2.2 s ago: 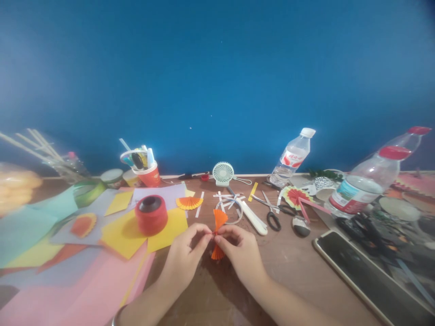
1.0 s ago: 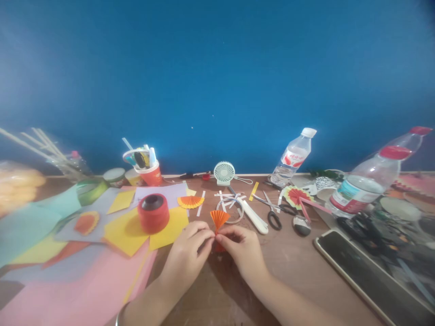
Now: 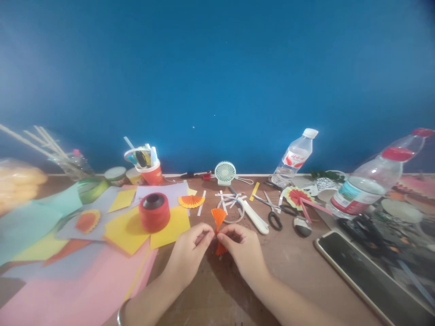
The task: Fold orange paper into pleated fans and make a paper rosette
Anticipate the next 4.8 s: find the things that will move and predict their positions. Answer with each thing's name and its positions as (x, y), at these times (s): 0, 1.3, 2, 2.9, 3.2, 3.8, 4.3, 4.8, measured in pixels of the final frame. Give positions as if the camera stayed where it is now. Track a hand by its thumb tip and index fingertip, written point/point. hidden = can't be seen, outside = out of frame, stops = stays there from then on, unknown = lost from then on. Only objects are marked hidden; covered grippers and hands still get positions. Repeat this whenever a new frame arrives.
orange pleated paper: (218, 233) (220, 233) (225, 230) (221, 236) (226, 229) (221, 235) (220, 234) (223, 231)
left hand: (212, 233)/(215, 240) (213, 240)/(214, 244) (210, 247)/(213, 250) (216, 238)/(216, 243) (202, 223)/(204, 226) (216, 241)/(216, 241) (209, 237)/(219, 234) (190, 219)/(174, 203)
right hand: (220, 235)/(220, 239) (225, 232)/(226, 238) (231, 226)/(231, 233) (226, 230)/(226, 237) (232, 225)/(230, 231) (227, 229)/(225, 235) (227, 231)/(224, 236) (231, 227)/(229, 235)

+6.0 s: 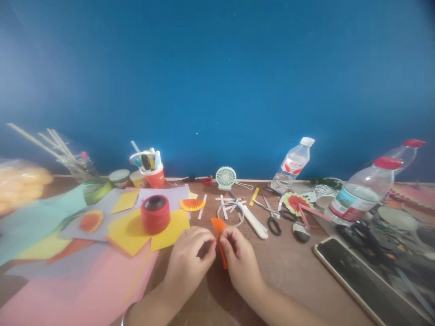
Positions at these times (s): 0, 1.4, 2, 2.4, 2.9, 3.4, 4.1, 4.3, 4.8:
orange pleated paper: (220, 242) (218, 241) (219, 242) (216, 242) (220, 244) (221, 253) (220, 251) (220, 250) (218, 241)
left hand: (211, 243)/(214, 246) (211, 241)/(213, 246) (211, 243)/(214, 249) (211, 235)/(212, 236) (215, 241)/(218, 246) (213, 249)/(217, 254) (213, 249)/(214, 256) (215, 248)/(216, 256) (212, 249)/(218, 250)
right hand: (224, 240)/(222, 246) (224, 238)/(222, 245) (226, 238)/(224, 248) (223, 240)/(222, 247) (224, 239)/(220, 233) (235, 226)/(235, 221) (220, 243)/(216, 246) (222, 243)/(219, 248) (225, 240)/(222, 246)

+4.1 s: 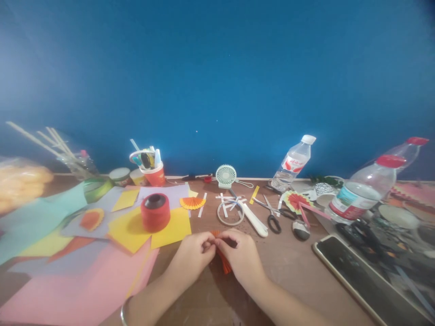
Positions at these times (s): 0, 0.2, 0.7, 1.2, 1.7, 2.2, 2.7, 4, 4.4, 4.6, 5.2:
orange pleated paper: (220, 249) (220, 248) (218, 240) (217, 247) (217, 247) (218, 249) (218, 250) stops
left hand: (212, 247)/(213, 254) (214, 246)/(216, 254) (212, 247)/(218, 248) (207, 235)/(212, 238) (207, 237)/(213, 240) (210, 241)/(216, 243) (189, 215)/(191, 209) (203, 264)/(201, 269) unknown
right hand: (220, 241)/(216, 244) (222, 241)/(219, 246) (225, 238)/(221, 244) (222, 245)/(218, 250) (219, 246)/(215, 251) (218, 246)/(217, 255) stops

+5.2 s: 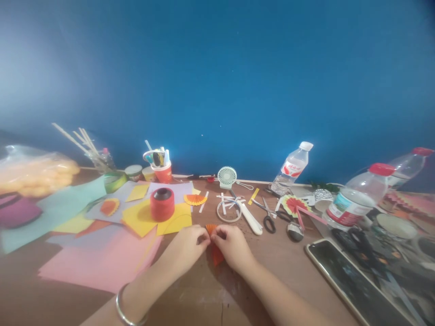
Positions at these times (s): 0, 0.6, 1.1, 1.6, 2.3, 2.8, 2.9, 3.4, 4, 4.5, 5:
right hand: (217, 238)/(214, 244) (216, 237)/(215, 243) (214, 236)/(215, 241) (216, 235)/(213, 235) (217, 235)/(214, 237) (213, 237)/(213, 240) (214, 238)/(214, 242) (218, 240)/(218, 244) (221, 241)/(219, 243) stops

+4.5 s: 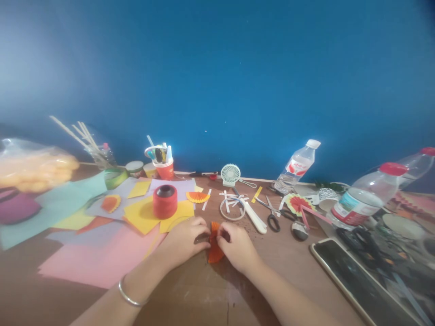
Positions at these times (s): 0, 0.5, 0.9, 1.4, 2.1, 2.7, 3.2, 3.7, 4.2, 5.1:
orange pleated paper: (215, 241) (215, 240) (214, 240) (215, 243) (215, 243) (216, 241) (212, 235) (214, 236) (213, 234) (205, 222)
left hand: (208, 243)/(211, 239) (202, 236)/(205, 242) (199, 236)/(202, 242) (192, 240)/(193, 244) (191, 240)/(190, 241) (193, 233)/(193, 239) (202, 224)/(203, 232) (202, 218)/(208, 224) (212, 229)/(213, 234) (207, 221)/(207, 224)
right hand: (224, 239)/(221, 241) (223, 236)/(221, 238) (227, 240)/(220, 242) (229, 241)/(221, 242) (231, 242)/(224, 244) (234, 240)/(226, 243) (223, 230)/(218, 228) (218, 232)/(214, 234) (217, 231)/(215, 231) (233, 219)/(229, 221)

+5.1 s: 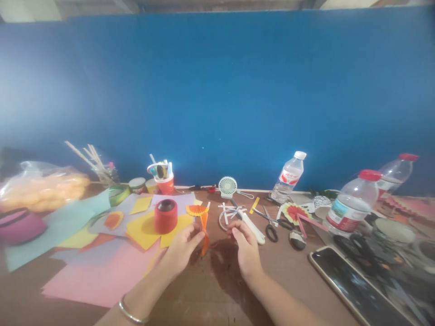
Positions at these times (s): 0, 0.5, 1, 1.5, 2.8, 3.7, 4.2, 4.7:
orange pleated paper: (205, 234) (209, 239) (205, 237) (210, 243) (203, 239) (202, 240) (198, 234) (189, 229)
black-handled scissors: (270, 224) (270, 224) (270, 224) (270, 224) (268, 217) (268, 224) (260, 218) (224, 249)
left hand: (206, 233)/(207, 236) (210, 238)/(209, 243) (208, 236)/(208, 238) (211, 244)/(215, 243) (204, 247)/(208, 229) (204, 250)/(207, 231) (198, 242)/(201, 224) (188, 231)/(190, 217)
right hand: (230, 230)/(227, 232) (218, 243)/(214, 246) (219, 241)/(215, 245) (220, 241)/(217, 245) (268, 229)/(272, 226) (278, 229)/(276, 227) (257, 220)/(263, 222) (227, 251)/(231, 273)

